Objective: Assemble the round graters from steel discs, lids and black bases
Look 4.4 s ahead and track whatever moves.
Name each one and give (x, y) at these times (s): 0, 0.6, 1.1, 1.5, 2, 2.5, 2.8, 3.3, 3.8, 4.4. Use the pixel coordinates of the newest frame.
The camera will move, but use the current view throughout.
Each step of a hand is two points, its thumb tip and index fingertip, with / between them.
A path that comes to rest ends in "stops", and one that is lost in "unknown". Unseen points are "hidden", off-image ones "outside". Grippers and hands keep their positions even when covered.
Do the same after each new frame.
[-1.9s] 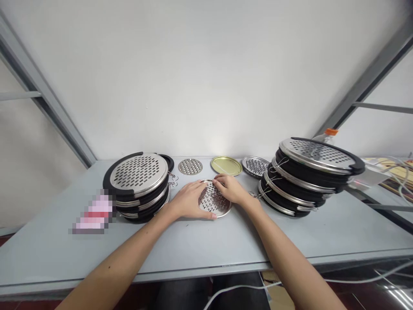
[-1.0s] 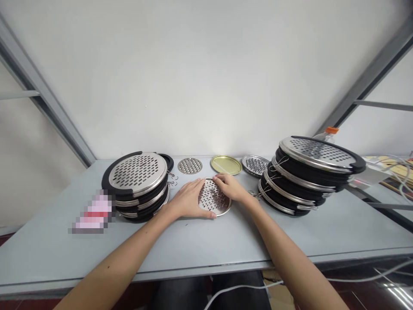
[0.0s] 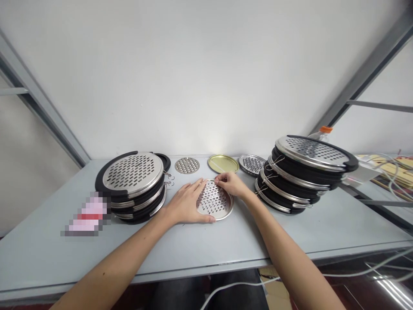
perforated steel disc: (214, 199) (210, 193) (210, 197) (209, 194) (210, 194) (212, 192) (211, 188) (213, 192) stops
left hand: (214, 223)/(208, 181) (211, 219)/(204, 177) (210, 219)/(203, 178) (210, 219)/(203, 174) (209, 216)/(203, 178) (209, 215)/(204, 177) (209, 214)/(203, 175) (209, 213)/(203, 177) (208, 213)/(203, 185) (210, 213)/(202, 189)
right hand: (215, 183)/(215, 186) (219, 180)/(218, 184) (215, 180)/(214, 186) (216, 180)/(216, 183) (220, 181)/(219, 185) (223, 179)/(221, 183) (221, 175)/(219, 179) (223, 180)/(222, 183) (223, 180)/(221, 183) (219, 179)/(218, 183)

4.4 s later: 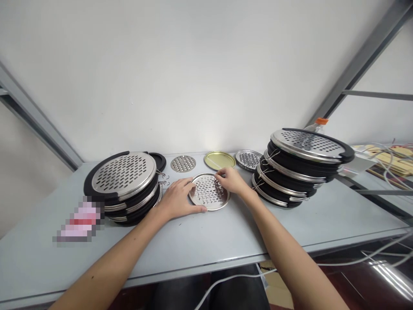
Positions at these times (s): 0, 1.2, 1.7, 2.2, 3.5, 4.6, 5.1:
perforated steel disc: (209, 191) (207, 201) (206, 201) (207, 200) (211, 212) stops
shallow steel rimmed tray: (210, 193) (208, 202) (207, 202) (207, 201) (213, 212) stops
left hand: (206, 211)/(198, 188) (205, 228)/(202, 180) (205, 229)/(205, 185) (205, 228)/(201, 176) (204, 244)/(217, 190) (203, 242)/(215, 190) (201, 242)/(209, 196)
right hand: (216, 176)/(215, 180) (211, 187)/(203, 188) (209, 186)/(203, 187) (209, 183)/(203, 183) (211, 190)/(210, 189) (211, 184)/(207, 186) (210, 181)/(209, 186)

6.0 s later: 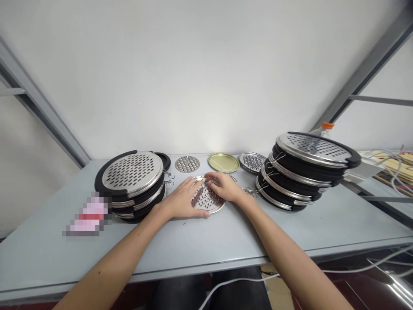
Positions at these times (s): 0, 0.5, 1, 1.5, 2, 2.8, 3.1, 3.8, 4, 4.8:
left hand: (208, 217)/(206, 182) (208, 208)/(198, 172) (207, 203)/(196, 168) (206, 204)/(200, 176) (207, 205)/(199, 176) (209, 217)/(202, 178) stops
right hand: (209, 183)/(203, 177) (214, 175)/(208, 173) (216, 171)/(210, 176) (215, 172)/(210, 177) (211, 177)/(208, 181) (210, 183)/(203, 180) (212, 183)/(202, 181) (209, 184)/(201, 181) stops

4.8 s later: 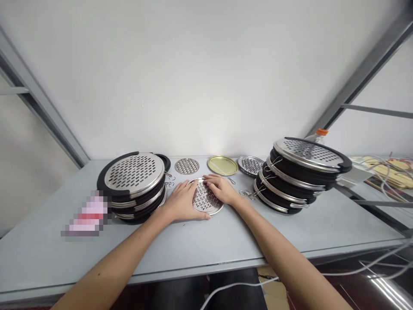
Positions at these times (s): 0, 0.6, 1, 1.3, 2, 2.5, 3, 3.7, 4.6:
perforated steel disc: (206, 196) (206, 196) (206, 197) (206, 195) (198, 193) (197, 193) (198, 193) (199, 192) (199, 190)
shallow steel rimmed tray: (206, 197) (206, 197) (207, 198) (206, 196) (199, 194) (198, 194) (199, 194) (199, 193) (200, 191)
left hand: (209, 218)/(201, 179) (209, 219)/(203, 180) (208, 219)/(202, 179) (205, 213)/(201, 177) (207, 209)/(197, 178) (206, 208)/(196, 178) (205, 208)/(197, 179) (207, 204)/(199, 180) (197, 195)/(191, 178)
right hand: (208, 183)/(201, 184) (208, 180)/(203, 186) (207, 180)/(203, 186) (210, 179)/(207, 188) (209, 181)/(210, 190) (209, 184)/(208, 188) (208, 182)/(209, 189) (211, 178)/(208, 182) (212, 184)/(209, 186)

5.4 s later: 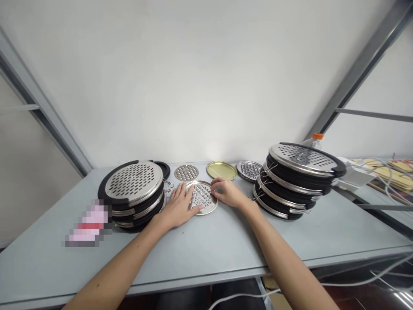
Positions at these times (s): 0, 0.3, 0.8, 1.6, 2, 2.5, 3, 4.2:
left hand: (203, 206)/(194, 186) (203, 206)/(194, 185) (203, 206)/(195, 186) (202, 207)/(195, 186) (202, 206)/(192, 182) (203, 208)/(195, 179) (196, 196)/(202, 197) (208, 223)/(199, 188)

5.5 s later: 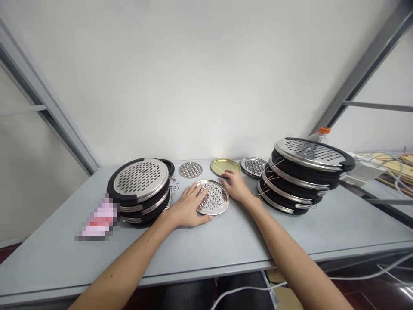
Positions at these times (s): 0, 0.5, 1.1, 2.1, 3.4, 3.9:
perforated steel lid: (255, 166) (255, 166) (255, 166) (256, 166) (219, 166) (214, 171)
right hand: (222, 179)/(220, 177) (221, 181)/(218, 181) (235, 175)/(241, 173) (239, 175)/(242, 172) (239, 163)/(243, 166) (231, 165)/(231, 157)

